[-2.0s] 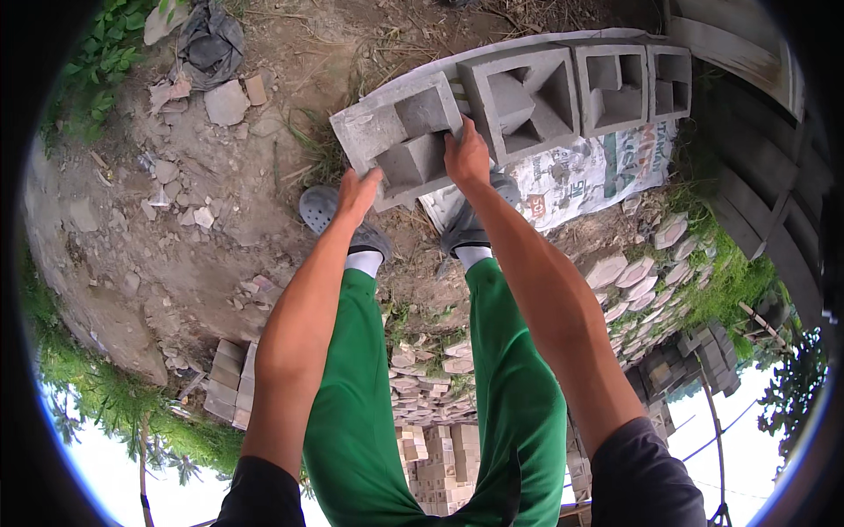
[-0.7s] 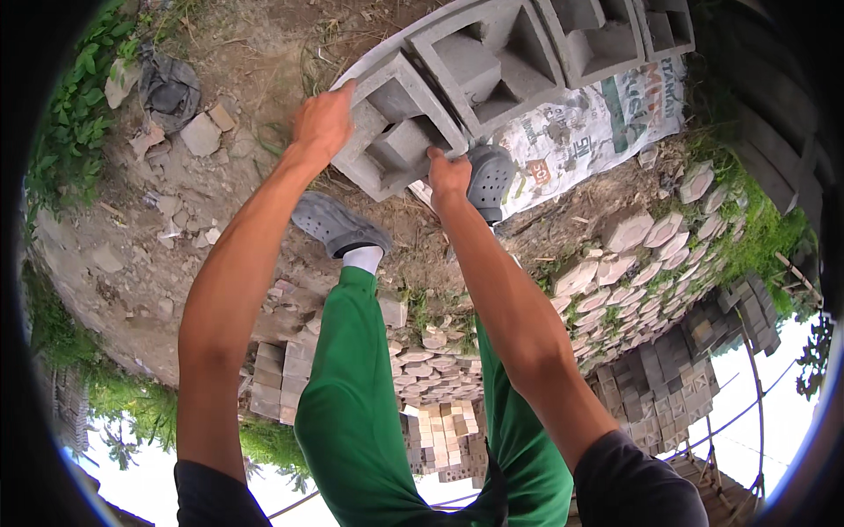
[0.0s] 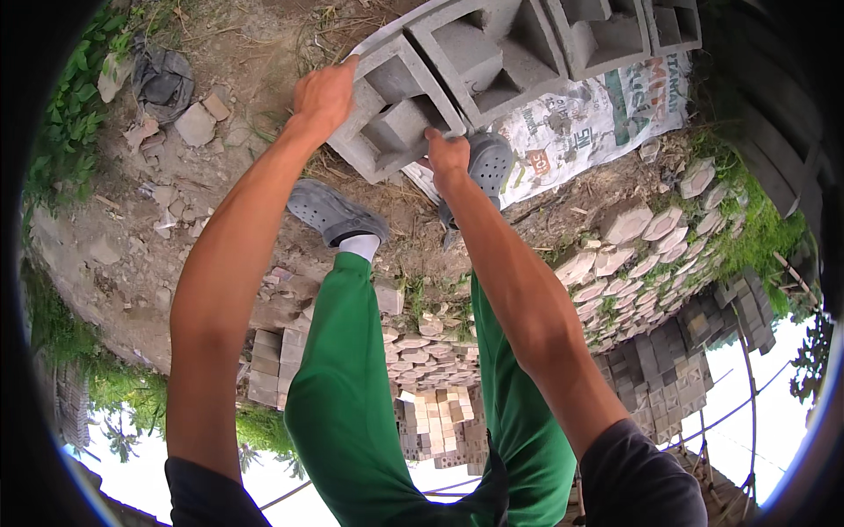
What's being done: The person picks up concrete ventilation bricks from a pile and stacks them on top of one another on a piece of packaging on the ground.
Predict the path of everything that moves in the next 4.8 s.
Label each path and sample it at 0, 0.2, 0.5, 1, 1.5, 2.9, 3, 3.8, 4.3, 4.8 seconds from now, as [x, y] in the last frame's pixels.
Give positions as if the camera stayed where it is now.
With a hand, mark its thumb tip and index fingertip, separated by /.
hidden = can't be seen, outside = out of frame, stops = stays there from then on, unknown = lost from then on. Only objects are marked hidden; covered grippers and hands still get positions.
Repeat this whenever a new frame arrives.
gray concrete ventilation brick with rectangular openings: [393, 109] [401, 107] [385, 109] [389, 140] [389, 140] hidden hidden hidden hidden hidden
left hand: [341, 87]/[354, 59] [348, 88]/[355, 60] [353, 99]/[346, 59] [416, 263]/[416, 277] outside [697, 466]/[703, 465] [700, 460]/[707, 458] [711, 433]/[713, 431] [697, 427]/[694, 423] [687, 415]/[691, 413]
right hand: [429, 131]/[436, 136] [431, 133]/[439, 138] [424, 133]/[438, 131] [443, 245]/[435, 253] outside [682, 460]/[685, 451] [688, 453]/[690, 445] [698, 435]/[697, 432] [687, 426]/[686, 423] [680, 417]/[678, 415]

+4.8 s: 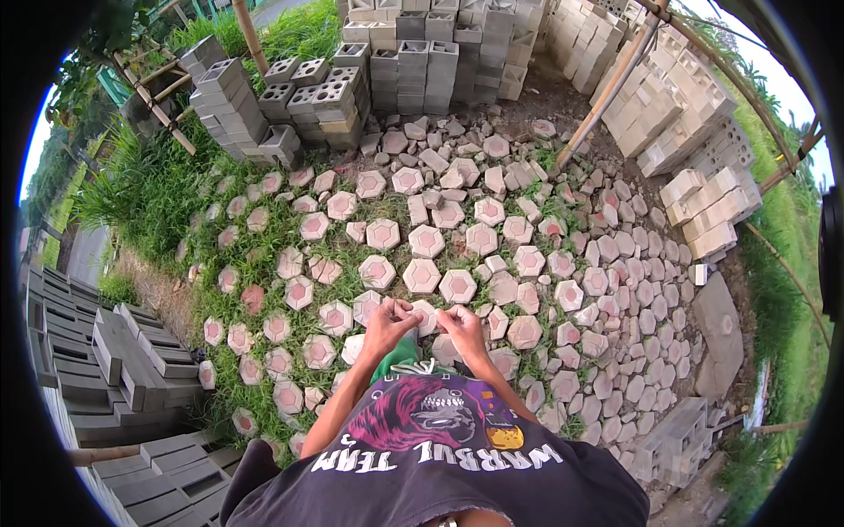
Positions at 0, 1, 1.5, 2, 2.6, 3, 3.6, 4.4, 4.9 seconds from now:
left hand: [419, 318]/[405, 324] [413, 129]/[403, 144] [420, 96]/[416, 107] [412, 48]/[408, 51] [392, 66]/[390, 71] [424, 73]/[425, 77] [437, 59]/[432, 73] [431, 67]/[434, 74] [433, 76]/[438, 76]
right hand: [441, 313]/[443, 320] [437, 139]/[443, 144] [437, 105]/[443, 114] [432, 58]/[432, 65] [421, 54]/[422, 57] [460, 55]/[462, 58] [455, 58]/[461, 61] [463, 55]/[464, 61] [466, 60]/[460, 64]

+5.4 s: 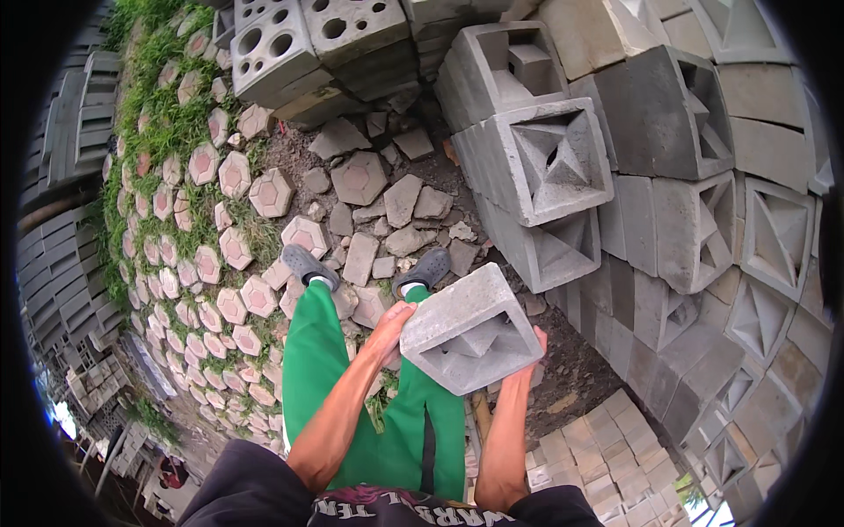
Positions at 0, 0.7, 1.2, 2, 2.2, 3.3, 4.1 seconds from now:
gray concrete ventilation brick with curved inner vanes: [471, 332] [177, 369] [90, 375] [67, 335] [72, 338] [75, 373] [86, 396]
left hand: [411, 303]/[417, 311] [194, 352]/[208, 344] [120, 383]/[118, 369] [109, 362]/[103, 346] [105, 360]/[99, 348] [98, 392]/[99, 379] [101, 406]/[104, 399]
right hand: [540, 326]/[519, 313] [217, 283]/[215, 281] [66, 272]/[78, 286] [54, 278]/[64, 293] [60, 284]/[68, 295] [68, 344]/[76, 349] [78, 368]/[83, 370]

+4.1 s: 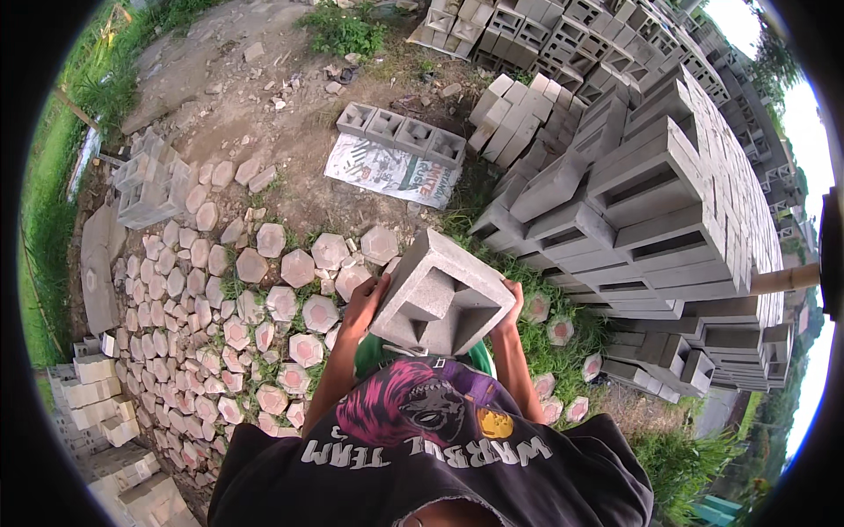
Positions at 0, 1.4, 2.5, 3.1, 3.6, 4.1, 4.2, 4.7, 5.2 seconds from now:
gray concrete ventilation brick with curved inner vanes: [442, 298] [456, 76] [445, 149] stops
left hand: [384, 276]/[388, 290] [422, 75]/[431, 71] [427, 157]/[422, 160] [428, 153]/[425, 153] [429, 152]/[425, 146] stops
right hand: [506, 281]/[487, 273] [499, 83]/[484, 83] [457, 167]/[463, 167] [455, 160]/[462, 157] stops

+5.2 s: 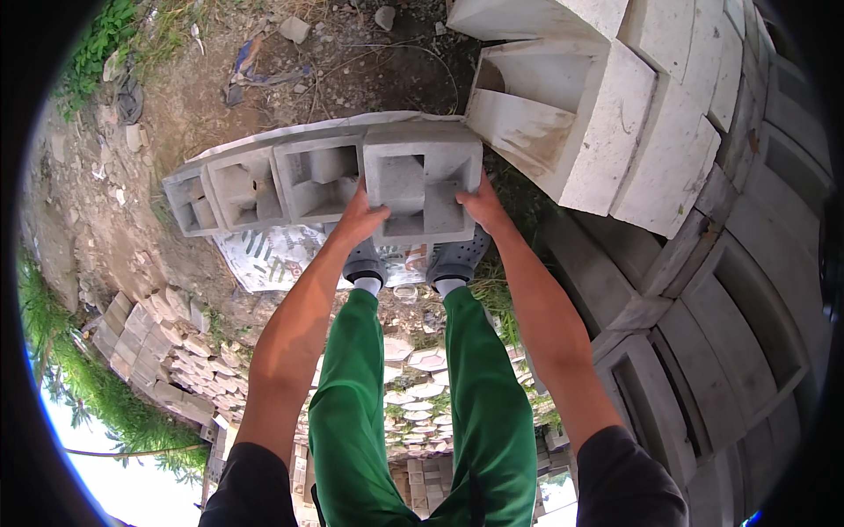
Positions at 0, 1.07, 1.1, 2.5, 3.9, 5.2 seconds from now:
gray concrete ventilation brick with curved inner vanes: [422, 183] [419, 188] [417, 187] outside hidden hidden
left hand: [386, 208]/[376, 174] [385, 211]/[374, 173] [385, 209]/[374, 172] outside outside [476, 525]/[476, 522]
right hand: [455, 194]/[468, 159] [455, 193]/[468, 158] [454, 192]/[467, 157] outside outside [468, 524]/[468, 520]

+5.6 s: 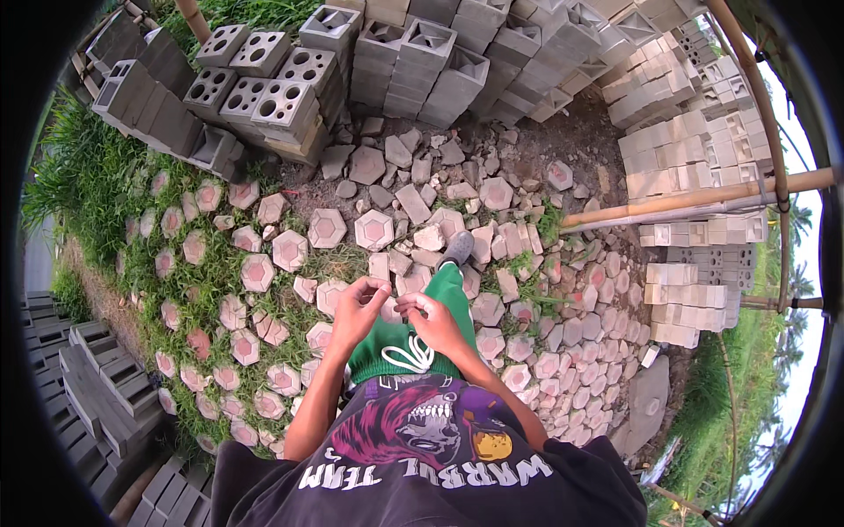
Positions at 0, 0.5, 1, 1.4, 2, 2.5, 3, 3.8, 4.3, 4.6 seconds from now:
gray concrete ventilation brick with star pattern: [429, 42] [429, 42] [429, 42] [429, 42] [429, 42] [422, 47] [421, 48] [469, 65] stops
left hand: [388, 287]/[388, 288] [439, 223]/[438, 226] [467, 151]/[463, 157] [441, 103]/[433, 110] [420, 53]/[409, 74] [419, 59]/[417, 68] [426, 64]/[415, 71] [478, 81]/[458, 87] stops
right hand: [414, 307]/[405, 301] [486, 223]/[479, 225] [506, 139]/[502, 144] [478, 96]/[477, 100] [429, 34]/[431, 28] [431, 41]/[430, 35] [432, 40]/[430, 35] [480, 55]/[478, 51] [479, 55]/[478, 51] [476, 48]/[475, 43]

